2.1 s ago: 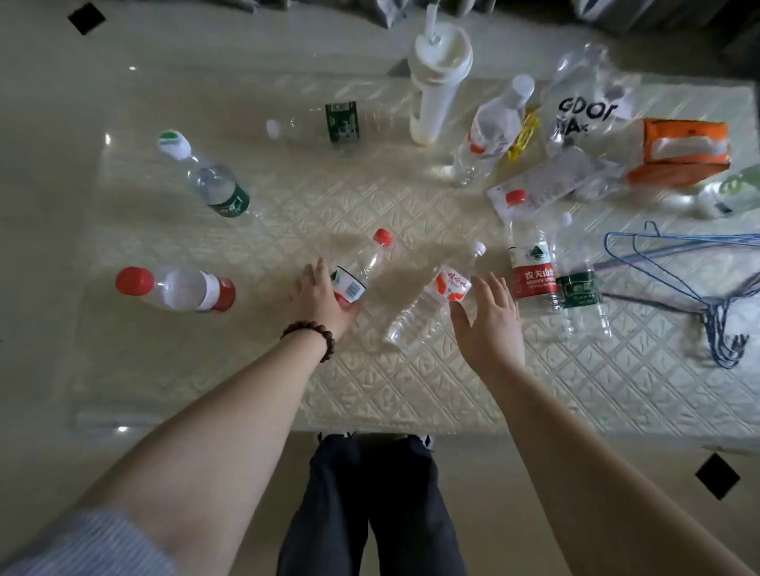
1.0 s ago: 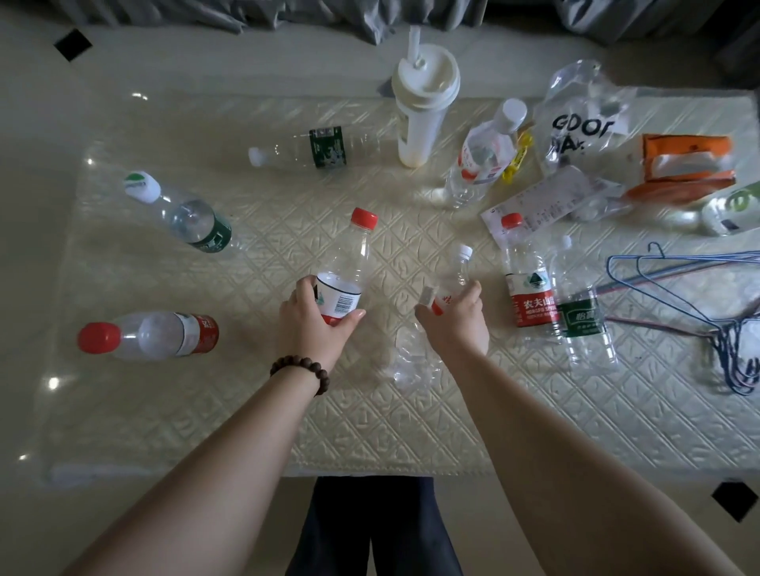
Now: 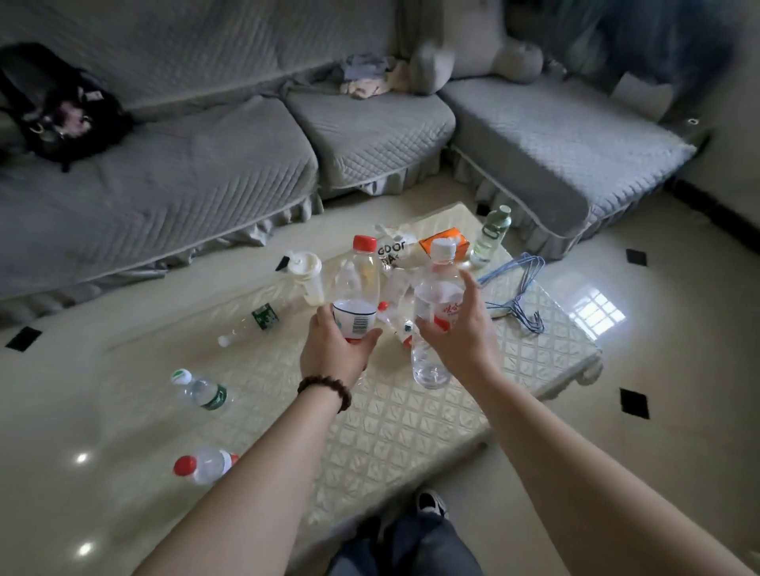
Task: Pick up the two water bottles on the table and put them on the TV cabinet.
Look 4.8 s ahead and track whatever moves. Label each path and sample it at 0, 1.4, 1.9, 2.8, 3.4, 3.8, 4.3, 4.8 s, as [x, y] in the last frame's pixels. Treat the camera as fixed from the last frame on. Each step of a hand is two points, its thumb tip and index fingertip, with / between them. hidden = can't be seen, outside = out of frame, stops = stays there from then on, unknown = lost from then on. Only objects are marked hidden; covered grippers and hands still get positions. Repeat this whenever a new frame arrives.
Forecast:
red-capped water bottle with red and white label: [355, 303] outside outside outside outside outside outside outside
white-capped water bottle with red and white label: [436, 315] outside outside outside outside outside outside outside
left hand: [381, 327]/[340, 311] outside outside outside outside outside outside outside
right hand: [416, 318]/[460, 268] outside unknown

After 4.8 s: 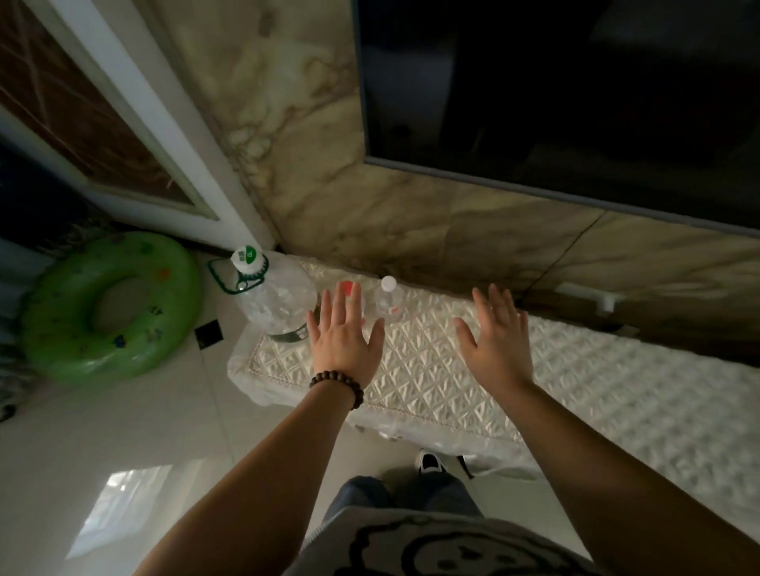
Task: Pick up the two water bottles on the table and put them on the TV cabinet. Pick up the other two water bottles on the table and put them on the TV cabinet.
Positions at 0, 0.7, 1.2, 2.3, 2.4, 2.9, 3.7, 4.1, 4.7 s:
left hand: [379, 314]/[353, 279] [568, 471]/[578, 413] outside unknown
right hand: [458, 318]/[476, 291] [655, 566]/[701, 560] outside unknown

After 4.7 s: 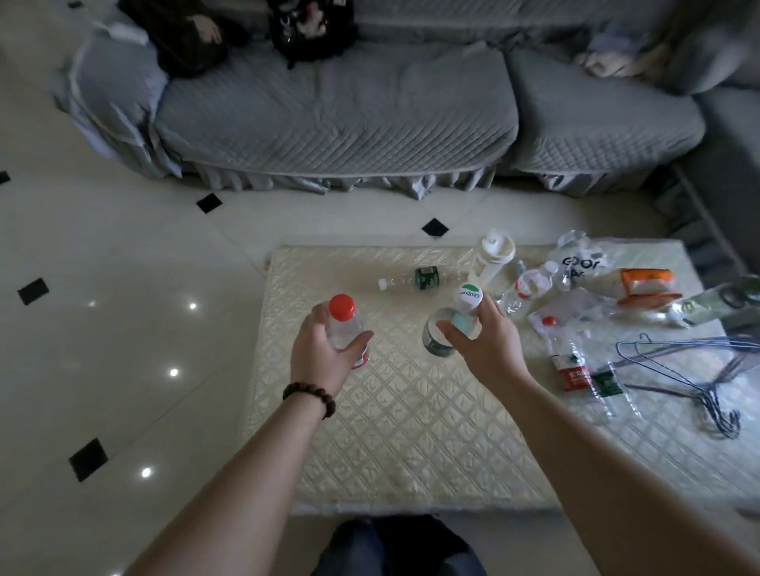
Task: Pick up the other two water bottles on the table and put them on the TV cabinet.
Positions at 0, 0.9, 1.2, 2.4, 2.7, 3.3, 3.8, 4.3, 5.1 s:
red-capped water bottle with red and white label: [348, 333] [571, 501] outside outside outside outside outside outside outside
green-label water bottle: [450, 324] outside outside hidden hidden hidden outside outside outside
left hand: [371, 332]/[339, 311] [612, 563]/[588, 485] outside unknown
right hand: [441, 321]/[458, 298] outside outside unknown

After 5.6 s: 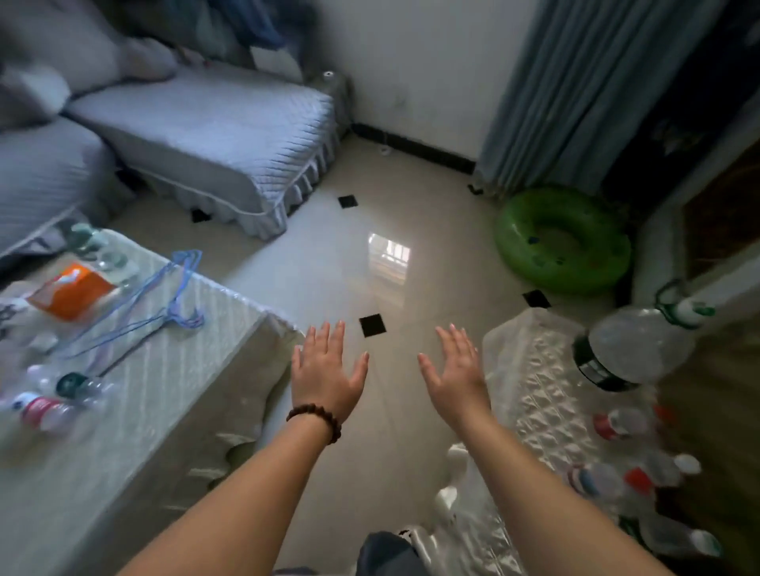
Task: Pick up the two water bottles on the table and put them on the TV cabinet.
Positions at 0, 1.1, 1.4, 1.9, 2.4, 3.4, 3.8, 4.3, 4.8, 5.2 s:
red-capped water bottle with red and white label: [38, 411] [38, 411] [38, 411] [38, 411] [31, 408] outside outside outside [153, 419] [343, 515]
green-label water bottle: [74, 386] [74, 386] [74, 386] [74, 386] [74, 386] [0, 365] outside [47, 373] [248, 498] outside
left hand: [363, 349]/[338, 317] outside outside outside [29, 393]/[20, 415] outside outside outside [157, 451]/[153, 405] [338, 564]/[341, 494]
right hand: [423, 352]/[441, 324] outside outside [11, 371]/[23, 352] [44, 380]/[51, 362] outside outside [0, 376]/[56, 324] [210, 488]/[284, 471] outside

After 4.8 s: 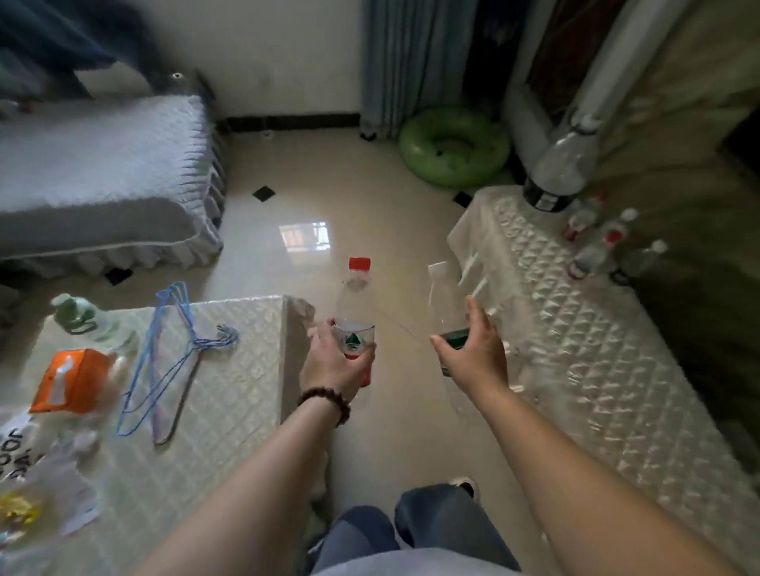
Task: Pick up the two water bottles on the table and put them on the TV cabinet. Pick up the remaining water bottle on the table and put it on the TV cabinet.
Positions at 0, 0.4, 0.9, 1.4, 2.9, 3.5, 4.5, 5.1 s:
red-capped water bottle with red and white label: [355, 325] [517, 301] [628, 292] [640, 263] [611, 289] [617, 284] [617, 284] hidden
green-label water bottle: [452, 336] [609, 343] [724, 351] [710, 320] [650, 299] [654, 296] [654, 296] hidden
left hand: [376, 341]/[341, 324] [537, 324]/[506, 296] [648, 312]/[615, 287] [652, 280]/[628, 258] [616, 304]/[603, 271] [634, 246]/[622, 224] [475, 316]/[435, 303] outside
right hand: [433, 335]/[471, 296] [594, 335]/[643, 313] [712, 335]/outside [699, 303]/[747, 306] [632, 298]/[670, 295] [692, 270]/[720, 263] [533, 288]/[524, 264] [377, 467]/[350, 434]

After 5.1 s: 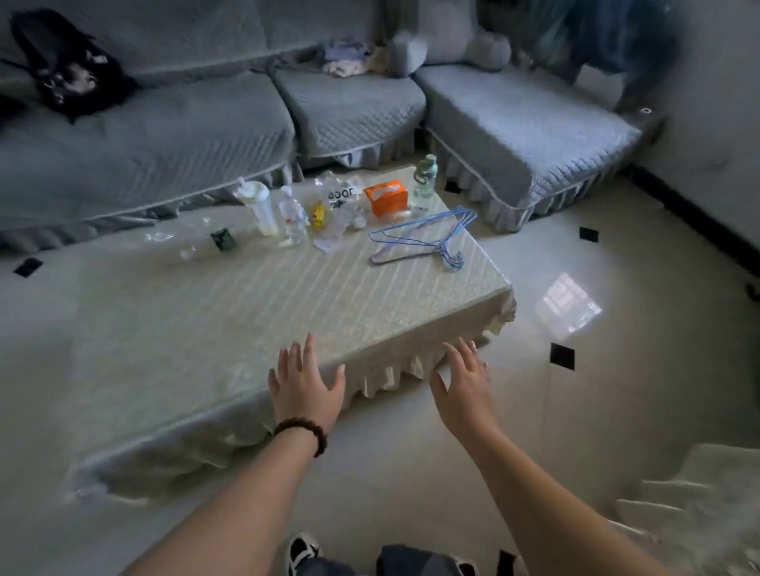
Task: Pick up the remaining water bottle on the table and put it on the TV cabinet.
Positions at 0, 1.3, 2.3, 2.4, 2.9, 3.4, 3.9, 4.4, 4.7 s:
green-label water bottle: [220, 241] [220, 241] [220, 241] [218, 239] [224, 268] [219, 285] [203, 264] [157, 206] [165, 197]
white-capped water bottle with red and white label: [293, 217] [293, 217] [293, 215] [295, 215] [282, 226] [266, 230] [253, 221] [223, 172] [231, 175]
left hand: [338, 362]/[305, 332] [174, 249]/[144, 239] [232, 233]/[212, 221] [236, 234]/[217, 218] [238, 267]/[240, 263] [217, 256]/[184, 270] [201, 241]/[182, 246] [157, 184]/[133, 177] [169, 178]/[145, 164]
right hand: [433, 368]/[445, 340] [252, 231]/[266, 218] [275, 210]/[295, 203] [276, 210]/[297, 204] [263, 221]/[281, 214] [245, 226]/[263, 217] [233, 219]/[250, 208] [196, 169]/[219, 153] [198, 168]/[227, 154]

